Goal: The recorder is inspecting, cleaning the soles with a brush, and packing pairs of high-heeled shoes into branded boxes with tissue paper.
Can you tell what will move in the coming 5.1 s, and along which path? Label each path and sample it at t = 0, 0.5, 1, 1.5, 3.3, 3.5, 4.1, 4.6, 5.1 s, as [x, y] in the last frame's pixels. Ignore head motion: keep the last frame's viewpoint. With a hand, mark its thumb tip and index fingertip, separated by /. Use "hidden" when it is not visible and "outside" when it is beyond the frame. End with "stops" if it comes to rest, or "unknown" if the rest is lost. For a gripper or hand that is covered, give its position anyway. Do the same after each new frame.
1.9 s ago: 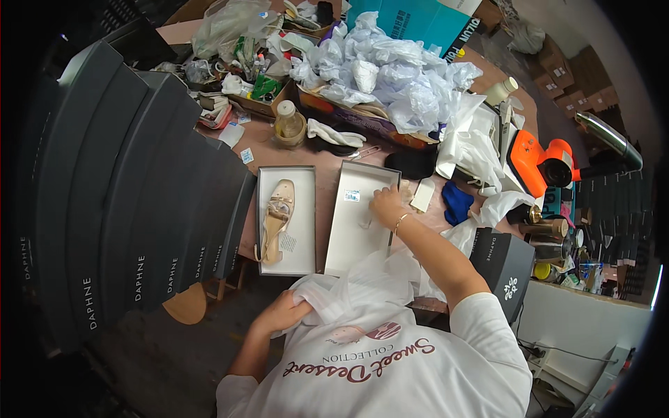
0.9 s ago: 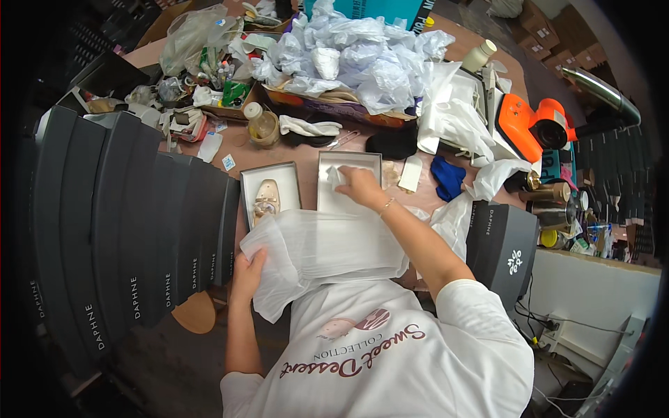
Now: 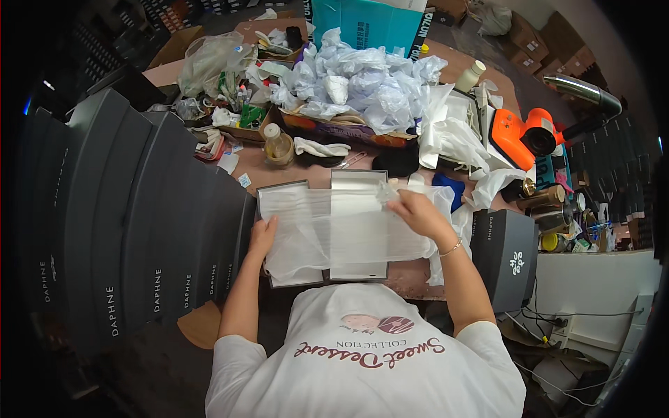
dark gray shoebox base with white interior: [359, 223] [359, 223] [359, 223] [359, 223] [374, 213] [357, 228] [365, 231] stops
translucent white tissue sheet: [350, 228] [334, 239] [328, 230] [356, 231] [374, 222] [357, 234] [367, 238] stops
white product tag with blue label: [387, 194] [350, 232] [344, 225] [348, 227] [357, 234] stops
white fabric dust bag: [494, 186] [494, 186] [494, 186] [494, 186] [494, 186] [494, 186] [489, 178] [383, 284] [253, 357]
left hand: [275, 217]/[271, 228] [287, 208]/[283, 223] [283, 199]/[273, 202] [338, 219]/[325, 201] [332, 204]/[333, 188] [327, 223]/[324, 211] [391, 260]/[397, 231] [341, 298]/[349, 285] [238, 361]/[236, 348]
right hand: [389, 207]/[398, 207] [352, 242]/[360, 232] [341, 229]/[344, 214] [349, 234]/[349, 216] [390, 241]/[405, 207] [373, 246]/[387, 221] [470, 192]/[473, 184] [396, 283]/[393, 275] [285, 245]/[298, 229]

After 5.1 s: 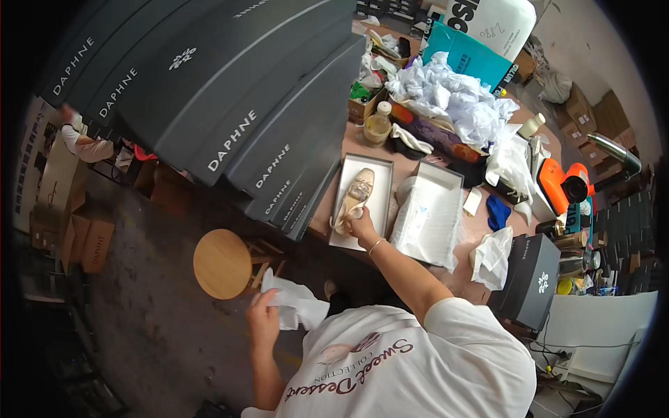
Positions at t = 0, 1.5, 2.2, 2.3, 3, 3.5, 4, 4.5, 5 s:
beige high-heeled shoe: [353, 200] [553, 238] [548, 239] [555, 230] [542, 219] [475, 225] [462, 222] [477, 217] [494, 212]
white fabric dust bag: [294, 302] [410, 163] [421, 179] [417, 174] [455, 177] [468, 168] [477, 189] [492, 195] [493, 211]
left hand: [270, 305]/[274, 291] [361, 123]/[367, 110] [391, 140]/[387, 137] [388, 135]/[386, 129] [431, 144]/[430, 140] [442, 156]/[444, 149] [459, 180]/[461, 176] [479, 215]/[490, 208] [471, 224]/[470, 199]
right hand: [345, 213]/[358, 205] [551, 242]/[549, 235] [549, 241]/[548, 234] [550, 238]/[549, 232] [545, 252]/[533, 230] [480, 247]/[469, 232] [475, 234]/[459, 224] [481, 212]/[473, 203] [502, 220]/[493, 203]

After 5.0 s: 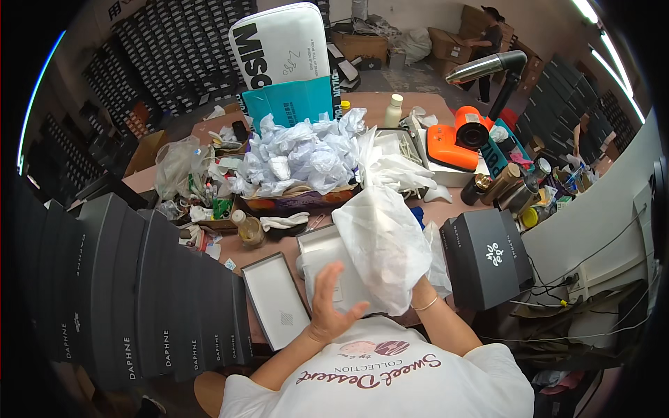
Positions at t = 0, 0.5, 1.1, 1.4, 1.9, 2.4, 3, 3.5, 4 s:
beige high-heeled shoe: [385, 246] [362, 246] [372, 255] [372, 254] [320, 262] [298, 295] [391, 262] [332, 285] [334, 282]
translucent white tissue sheet: [343, 280] [343, 280] [343, 280] [343, 280] [343, 280] [343, 280] [343, 280] [347, 276] [325, 289]
white fabric dust bag: [383, 246] [354, 242] [366, 253] [363, 256] [318, 263] [301, 296] [391, 265] [331, 286] [333, 282]
left hand: [356, 285]/[340, 264] [322, 263]/[327, 251] [380, 310]/[384, 294] [387, 318]/[391, 304] [314, 291]/[327, 280] [297, 324]/[290, 305] [389, 322]/[372, 297] [328, 322]/[333, 326] [297, 314]/[299, 313]
right hand: [400, 244]/[382, 233] [368, 260]/[364, 244] [372, 261]/[362, 250] [364, 263]/[356, 250] [327, 293]/[321, 280] [350, 308]/[338, 307] [397, 268]/[383, 267] [346, 292]/[346, 281] [346, 296]/[349, 281]

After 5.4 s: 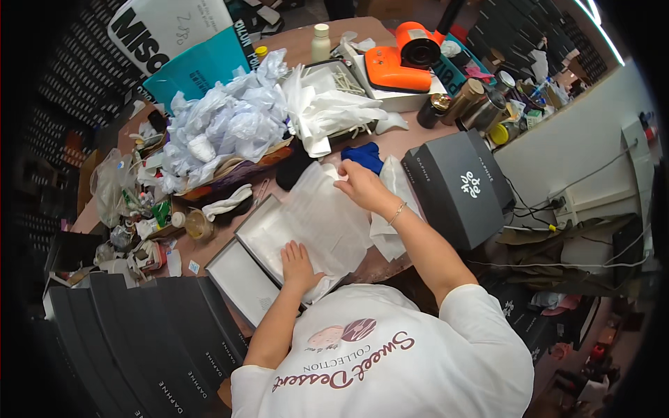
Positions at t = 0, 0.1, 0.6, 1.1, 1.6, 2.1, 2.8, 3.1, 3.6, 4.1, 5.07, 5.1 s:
dark gray shoebox base with white interior: [286, 249] [286, 249] [286, 249] [286, 249] [286, 249] [286, 249] [286, 249] [286, 249] [291, 259] [296, 260] [403, 215] [402, 211]
dark gray shoebox lid with white logo: [249, 283] [249, 283] [249, 283] [249, 283] [249, 283] [249, 283] [249, 283] [249, 283] [242, 287] [283, 250] [362, 198] [366, 195]
translucent white tissue sheet: [324, 222] [320, 225] [331, 228] [338, 222] [338, 222] [352, 215] [293, 245] [295, 244] [300, 263] hidden hidden hidden
shoe wrapped in white dust bag: [395, 214] [395, 214] [393, 210] [274, 253] [285, 233] [299, 235] hidden hidden hidden hidden hidden hidden
left hand: [322, 273]/[298, 244] [319, 269]/[299, 243] [345, 238]/[341, 225] [310, 282]/[293, 257] [291, 243]/[273, 237] [319, 240]/[293, 237] [313, 271]/[294, 275] [306, 277]/[302, 270] [272, 304]/[270, 308] [283, 282]/[275, 275] [364, 234]/[367, 228] [367, 228]/[365, 224]
right hand: [342, 187]/[347, 172] [368, 196]/[367, 167] [401, 189]/[401, 185] [333, 331]/[322, 334] [310, 268]/[298, 237] [383, 251]/[380, 241] [277, 258]/[267, 247] [275, 254]/[271, 248] [331, 311]/[324, 300] [300, 245]/[312, 236] [470, 255]/[463, 241] [478, 254]/[471, 243]

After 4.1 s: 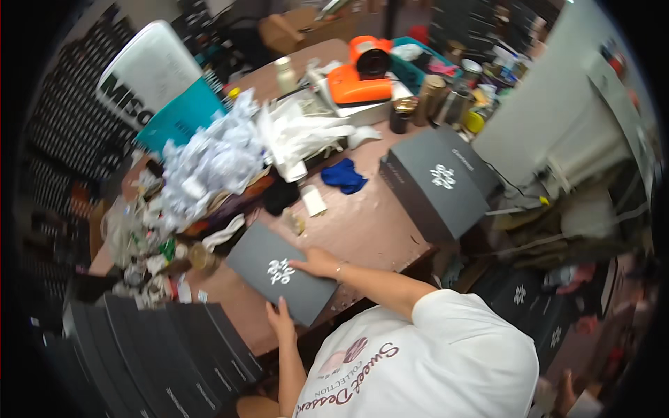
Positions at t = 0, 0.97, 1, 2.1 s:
dark gray shoebox base with white interior: [286, 276] [372, 219] [375, 216] [396, 217]
dark gray shoebox lid with white logo: [280, 271] [342, 212] [348, 209] [378, 222]
left hand: [282, 300]/[275, 295] [347, 245]/[354, 239] [351, 239]/[353, 237] [391, 237]/[373, 233]
right hand: [293, 264]/[305, 255] [454, 248]/[446, 235] [464, 245]/[457, 236] [463, 164]/[474, 153]

